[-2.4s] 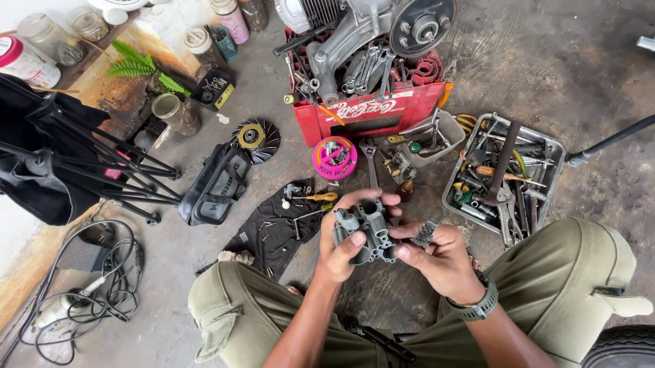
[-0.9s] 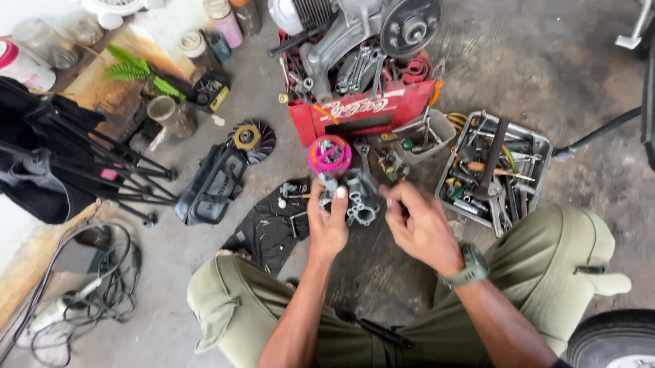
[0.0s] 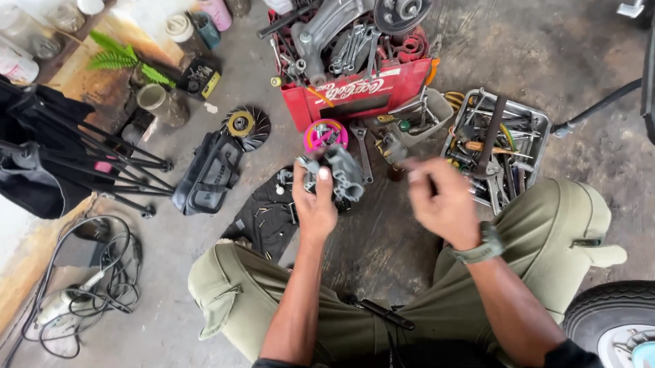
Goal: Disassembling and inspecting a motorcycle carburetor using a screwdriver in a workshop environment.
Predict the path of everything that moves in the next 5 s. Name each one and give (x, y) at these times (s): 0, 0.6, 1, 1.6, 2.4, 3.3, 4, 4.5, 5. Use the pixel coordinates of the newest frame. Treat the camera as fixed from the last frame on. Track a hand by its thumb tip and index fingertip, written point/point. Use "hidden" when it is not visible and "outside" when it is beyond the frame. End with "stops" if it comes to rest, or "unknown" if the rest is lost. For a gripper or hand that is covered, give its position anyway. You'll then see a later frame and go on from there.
small wire brush: (402, 159) (397, 157) (389, 167) (391, 156) (381, 169) (389, 178) (401, 185) (381, 177) (387, 173)
left hand: (324, 169)/(321, 151) (315, 169)/(321, 150) (315, 164)/(320, 148) (312, 165)/(317, 155) (311, 170)/(319, 157) (317, 169)/(324, 157) (311, 171)/(319, 163) (313, 172)/(320, 167) (314, 173)/(322, 171)
right hand: (415, 173)/(411, 172) (410, 172)/(406, 161) (400, 179)/(395, 168) (403, 175)/(400, 162) (369, 184)/(370, 187) (372, 182)/(374, 183) (381, 181)/(379, 201) (368, 177)/(379, 177) (373, 179)/(373, 179)

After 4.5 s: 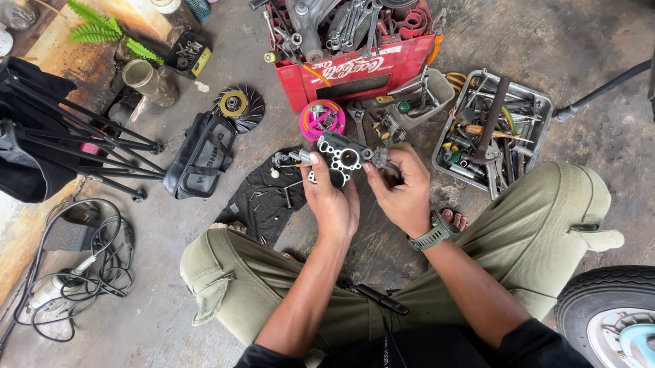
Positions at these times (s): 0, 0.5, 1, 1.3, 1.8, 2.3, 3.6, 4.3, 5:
grey metal carburetor body: (343, 155) (344, 156) (342, 149) (347, 144) (348, 146) (341, 149) (339, 158) (348, 169) (344, 171)
small wire brush: (383, 160) (389, 156) (391, 154) (396, 153) (399, 152) (396, 145) (396, 160) (400, 159) (402, 160)
left hand: (310, 155)/(317, 149) (311, 155)/(319, 154) (342, 165)/(324, 155) (342, 160)/(324, 151) (338, 157)/(326, 151) (308, 153)/(328, 148) (297, 148)/(346, 135) (322, 168)/(343, 136) (317, 167)/(343, 134)
right hand: (368, 161)/(380, 160) (373, 162)/(374, 163) (380, 163)/(386, 159) (388, 160)/(393, 169) (387, 159)/(392, 160) (409, 162)/(409, 155) (406, 168)/(403, 160) (408, 170)/(411, 162) (411, 170)/(413, 164)

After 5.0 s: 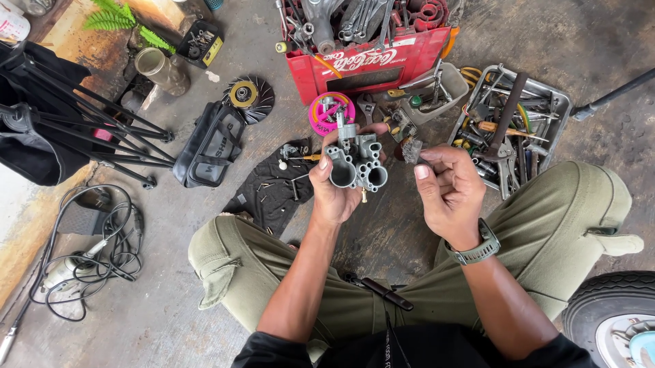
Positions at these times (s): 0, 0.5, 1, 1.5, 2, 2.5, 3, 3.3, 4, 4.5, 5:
grey metal carburetor body: (354, 162) (373, 153) (420, 148) (415, 152) (394, 157) (383, 158) (387, 160) (391, 163) (384, 160) (388, 167) (385, 171)
small wire brush: (413, 152) (438, 157) (496, 157) (491, 235) (404, 215) (397, 234) (394, 231) (391, 232) (444, 210) (456, 152) (429, 113)
left hand: (326, 157)/(354, 124) (327, 141)/(363, 112) (362, 135)/(425, 106) (366, 136)/(411, 115) (371, 136)/(394, 125) (349, 142)/(375, 132) (357, 148)/(381, 136) (364, 151)/(387, 137) (353, 158)/(381, 132) (356, 158)/(382, 139) (360, 154)/(378, 146)
right hand: (423, 163)/(425, 156) (445, 170)/(435, 154) (507, 166)/(499, 165) (436, 205)/(458, 162) (423, 187)/(386, 156) (396, 224)/(371, 196) (386, 224)/(368, 190) (403, 220)/(374, 180) (399, 229)/(374, 179) (434, 157)/(438, 149) (446, 124)/(453, 120)

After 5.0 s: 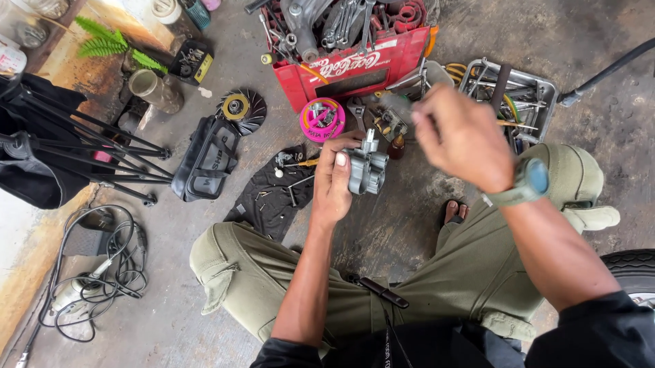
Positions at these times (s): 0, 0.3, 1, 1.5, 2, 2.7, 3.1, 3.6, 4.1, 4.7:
grey metal carburetor body: (366, 168) (366, 166) (351, 170) (351, 169) (349, 165) (370, 168) (364, 166) (369, 161) (362, 159) (359, 159)
small wire brush: (403, 108) (407, 115) (410, 131) (407, 135) (398, 132) (384, 154) (384, 138) (382, 143) (416, 129) (411, 127)
left hand: (340, 153)/(359, 144) (341, 151)/(358, 143) (321, 171)/(358, 138) (320, 162)/(358, 132) (315, 156)/(354, 131) (351, 155)/(364, 138) (339, 151)/(354, 141) (344, 147)/(358, 136) (333, 144)/(363, 133) (341, 166)/(348, 127)
right hand: (420, 117)/(426, 113) (425, 125)/(430, 120) (428, 140)/(430, 130) (420, 141)/(423, 132) (408, 155)/(400, 144) (397, 152)/(395, 156) (403, 141)/(404, 140) (393, 149)/(393, 153) (426, 133)/(427, 126) (426, 137)/(426, 130)

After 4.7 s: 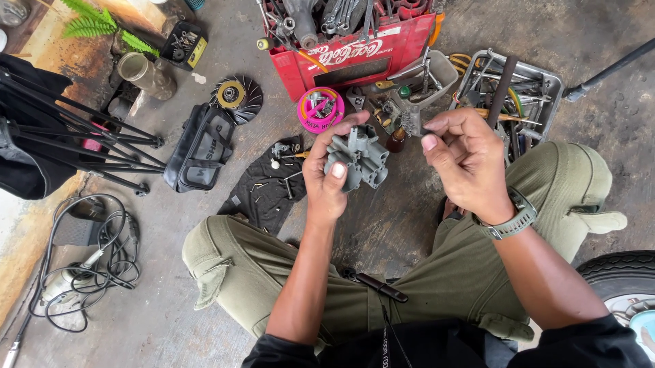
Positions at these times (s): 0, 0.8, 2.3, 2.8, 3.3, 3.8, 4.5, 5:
grey metal carburetor body: (359, 157) (341, 155) (340, 156) (345, 154) stops
small wire brush: (416, 125) (401, 132) (386, 157) (372, 158) (389, 149) (385, 143) (390, 161) (387, 162)
left hand: (340, 165)/(349, 123) (306, 147)/(344, 114) (300, 142)/(336, 116) (309, 141)/(348, 115) (311, 132)/(352, 116) (313, 132)/(346, 123) (311, 130)/(340, 128) (314, 129)/(343, 128)
right hand: (432, 136)/(432, 128) (421, 145)/(420, 132) (403, 158)/(407, 162) (391, 163)/(393, 167) (403, 147)/(396, 142) (407, 149)/(392, 148) (406, 159)/(404, 163) (405, 158)/(393, 160)

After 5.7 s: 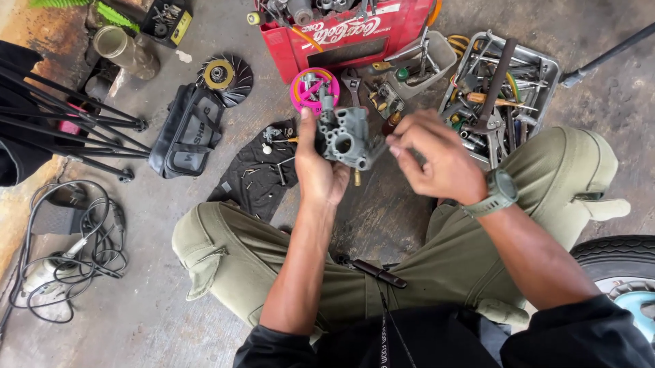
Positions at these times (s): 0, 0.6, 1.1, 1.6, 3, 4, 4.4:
grey metal carburetor body: (345, 136) (339, 132) (335, 129) (309, 122) (227, 105) (231, 93) (242, 115)
small wire brush: (380, 150) (385, 134) (384, 127) (371, 138) (333, 57) (259, 79) (262, 100)
left hand: (304, 110)/(342, 109) (298, 106)/(329, 106) (294, 110)/(323, 105) (261, 130)/(285, 107) (173, 115)/(192, 59) (217, 89)/(214, 79) (210, 110)/(227, 106)
right hand: (395, 148)/(399, 153) (403, 132)/(411, 139) (398, 132)/(400, 128) (352, 148)/(359, 156) (303, 89)/(319, 128) (254, 92)/(254, 91) (260, 111)/(260, 112)

